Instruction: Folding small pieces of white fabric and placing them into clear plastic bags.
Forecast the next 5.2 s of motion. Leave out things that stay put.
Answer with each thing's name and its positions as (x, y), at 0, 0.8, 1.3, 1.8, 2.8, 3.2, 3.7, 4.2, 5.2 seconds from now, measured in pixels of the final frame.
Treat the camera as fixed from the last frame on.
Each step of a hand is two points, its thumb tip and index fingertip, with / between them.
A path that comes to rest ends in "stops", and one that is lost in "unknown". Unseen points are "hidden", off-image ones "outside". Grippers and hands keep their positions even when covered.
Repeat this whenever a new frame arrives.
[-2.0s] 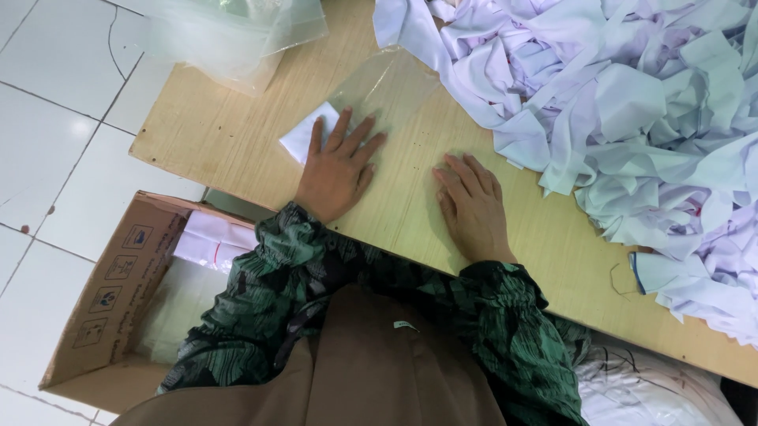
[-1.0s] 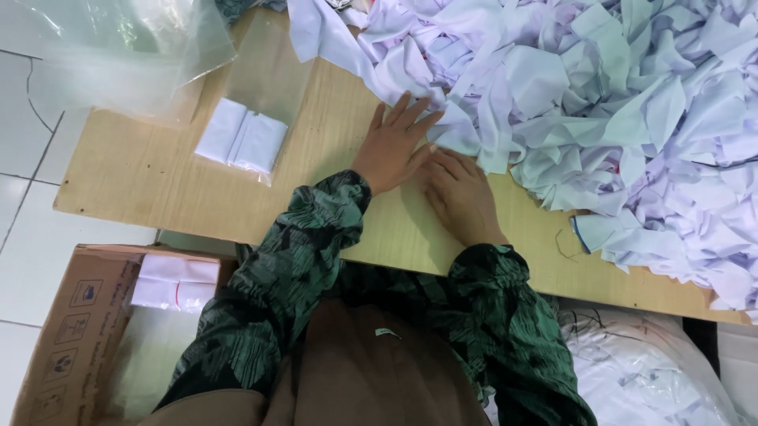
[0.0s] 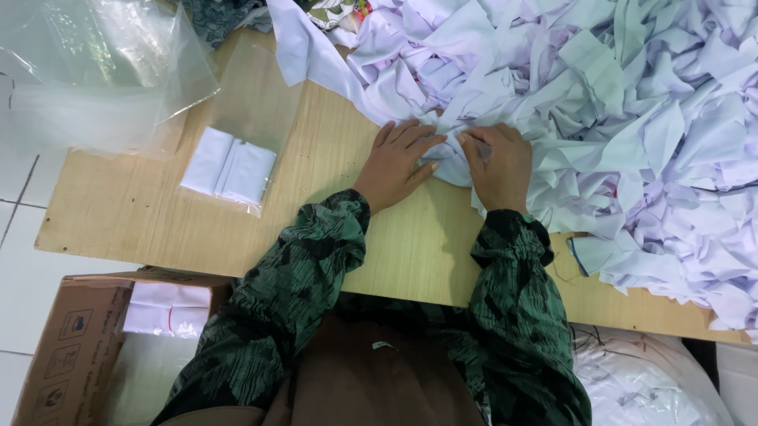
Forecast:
white fabric piece: (464, 133) (437, 102) (396, 144) (407, 183) (379, 220) (366, 218) (370, 244) (387, 264) (395, 273)
left hand: (437, 163)/(444, 137) (435, 155)/(442, 134) (409, 128)/(416, 124) (401, 113)/(401, 103) (300, 168)/(294, 135) (294, 183)/(288, 151) (284, 193)/(284, 162) (395, 246)/(391, 200) (402, 253)/(403, 204)
right hand: (459, 135)/(465, 134) (447, 103)/(450, 96) (427, 192)/(432, 187) (473, 224)/(470, 224) (464, 218)/(473, 197) (433, 208)/(435, 205) (455, 254)/(453, 251) (401, 253)/(421, 201) (493, 187)/(505, 187)

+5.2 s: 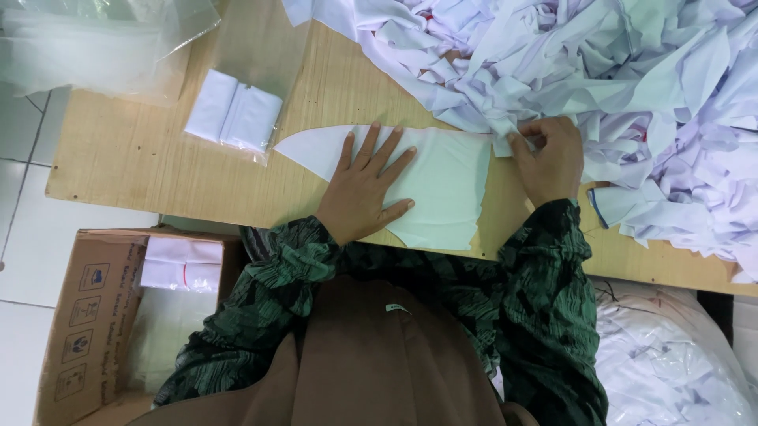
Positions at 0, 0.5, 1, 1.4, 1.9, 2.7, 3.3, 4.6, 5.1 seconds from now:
white fabric piece: (551, 118) (585, 125) (606, 142) (594, 176) (493, 142) (435, 160) (401, 169) (424, 184) (411, 180)
left hand: (413, 202)/(414, 151) (416, 201)/(417, 149) (451, 199)/(452, 136) (490, 210)/(488, 209) (389, 126)/(409, 104) (346, 112)/(354, 106) (313, 178)/(324, 179) (348, 142)/(353, 118) (337, 144)/(338, 120)
right hand: (510, 135)/(522, 134) (648, 108)/(648, 114) (720, 130)/(699, 132) (752, 141)/(746, 125) (573, 153)/(574, 147) (539, 149)/(552, 127) (489, 207)/(472, 210) (521, 161)/(528, 148) (482, 130)/(476, 98)

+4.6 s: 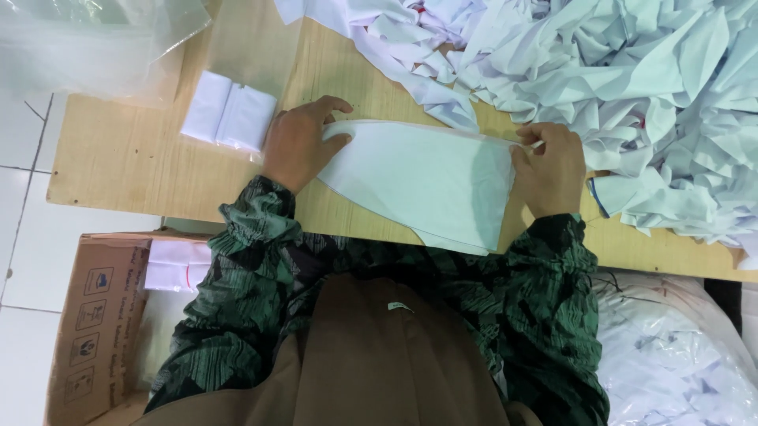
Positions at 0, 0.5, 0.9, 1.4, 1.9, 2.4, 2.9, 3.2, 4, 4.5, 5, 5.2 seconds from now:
white fabric piece: (436, 241) (436, 241) (436, 241) (427, 229) (410, 170) (406, 162) (409, 156) (411, 151) (407, 148) stops
white fabric piece: (420, 178) (407, 174) (410, 172) (415, 173) (413, 148) stops
left hand: (342, 137)/(346, 113) (332, 140)/(331, 115) (313, 129)/(315, 116) (341, 189)/(343, 176) (353, 181)/(341, 164) (351, 160)/(338, 156) (349, 152)/(337, 149) (345, 150)/(338, 124) (407, 187)/(404, 136) (393, 171)/(388, 125) (405, 182)/(408, 137) (380, 172)/(377, 127)
right hand: (517, 151)/(524, 138) (477, 121)/(469, 88) (481, 210)/(481, 202) (479, 233)/(480, 226) (493, 168)/(499, 169) (484, 166)/(494, 151) (488, 154)/(500, 137) (486, 154)/(502, 131) (435, 189)/(464, 140) (429, 181)/(460, 132) (431, 186)/(457, 139) (449, 187)/(478, 143)

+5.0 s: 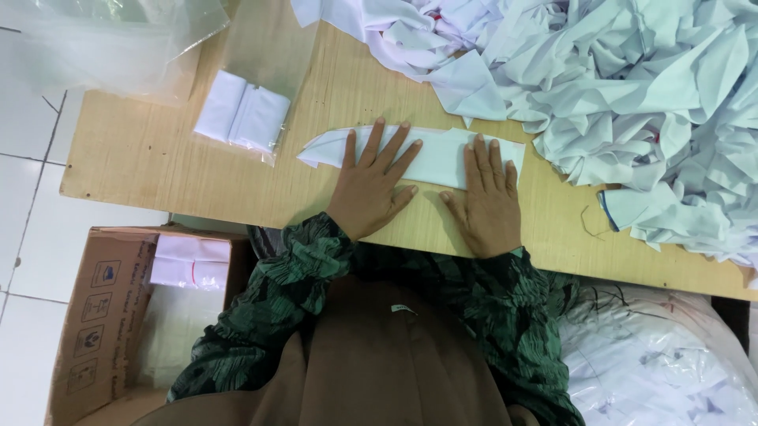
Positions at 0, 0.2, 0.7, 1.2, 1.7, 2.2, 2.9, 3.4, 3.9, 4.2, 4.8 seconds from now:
white fabric piece: (424, 156) (421, 156) (414, 156) (418, 152) (463, 160) (461, 160) (468, 161) (447, 169) (448, 183) stops
white fabric piece: (424, 156) (421, 156) (414, 156) (418, 152) (463, 160) (461, 160) (468, 161) (447, 169) (448, 183) stops
left hand: (415, 188)/(420, 143) (390, 177)/(389, 132) (347, 150)/(332, 127) (360, 135)/(346, 134) (438, 139)/(437, 133) (409, 157)/(425, 152) (419, 175)/(426, 167) (431, 218)/(417, 212) (450, 240)/(436, 235) (446, 221)/(452, 208) (442, 220)/(455, 192)
right hand: (441, 192)/(468, 146) (459, 194)/(489, 151) (409, 193)/(420, 155) (386, 191)/(394, 167) (407, 163)/(434, 134) (461, 160)/(472, 137) (459, 176)/(479, 159) (439, 214)/(434, 208) (477, 213)/(469, 205) (465, 212)/(463, 205) (469, 164)/(483, 163)

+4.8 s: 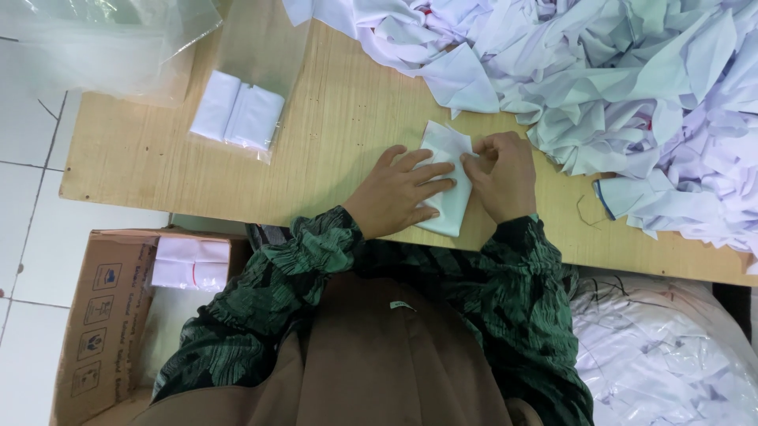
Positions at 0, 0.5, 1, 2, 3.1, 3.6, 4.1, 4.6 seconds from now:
white fabric piece: (444, 176) (439, 195) (438, 198) (446, 188) (448, 192) (445, 191) (449, 160) (430, 174)
white fabric piece: (444, 176) (439, 195) (438, 198) (446, 188) (448, 192) (445, 191) (449, 160) (430, 174)
left hand: (438, 212)/(450, 183) (433, 205)/(420, 181) (428, 231)/(427, 204) (435, 185)/(432, 174) (440, 186)/(440, 177) (438, 186)/(443, 173) (436, 175)/(409, 118) (426, 179)/(433, 155)
right hand: (463, 156)/(477, 154) (460, 190)/(453, 184) (459, 213)/(454, 205) (461, 190)/(473, 188) (459, 196)/(464, 179) (461, 194)/(453, 181) (471, 172)/(473, 158) (444, 182)/(439, 186)

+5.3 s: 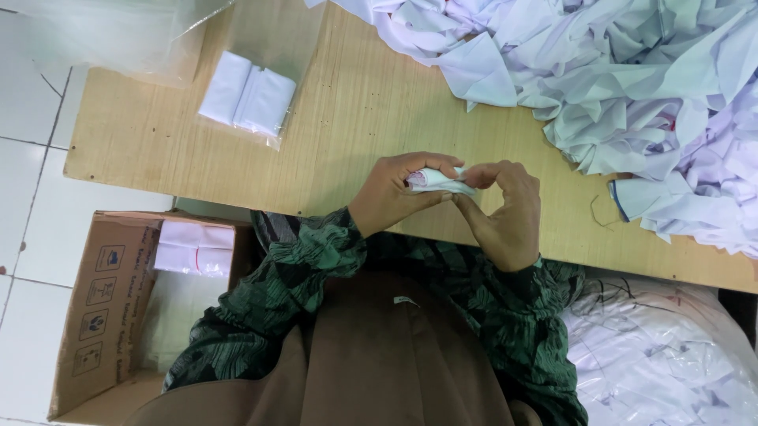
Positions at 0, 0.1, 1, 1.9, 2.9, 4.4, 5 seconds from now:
clear plastic bag with folded white fabric: (263, 59) (263, 59) (263, 59) (263, 59) (251, 57) (342, 128) (342, 130)
white fabric piece: (439, 181) (439, 179) (431, 173) (409, 175) (286, 25) (443, 127) (458, 181)
white fabric piece: (439, 181) (439, 179) (431, 173) (409, 175) (286, 25) (443, 127) (458, 181)
left hand: (451, 197)/(456, 173) (450, 195)/(454, 173) (436, 167)/(440, 157) (416, 186)/(418, 168) (312, 112)/(290, 67) (404, 191)/(394, 145) (396, 177)/(395, 180)
right hand: (450, 190)/(465, 178) (451, 191)/(470, 163) (444, 182)/(457, 160) (421, 186)/(426, 153) (302, 41)/(304, 12) (452, 143)/(467, 123) (465, 201)/(484, 178)

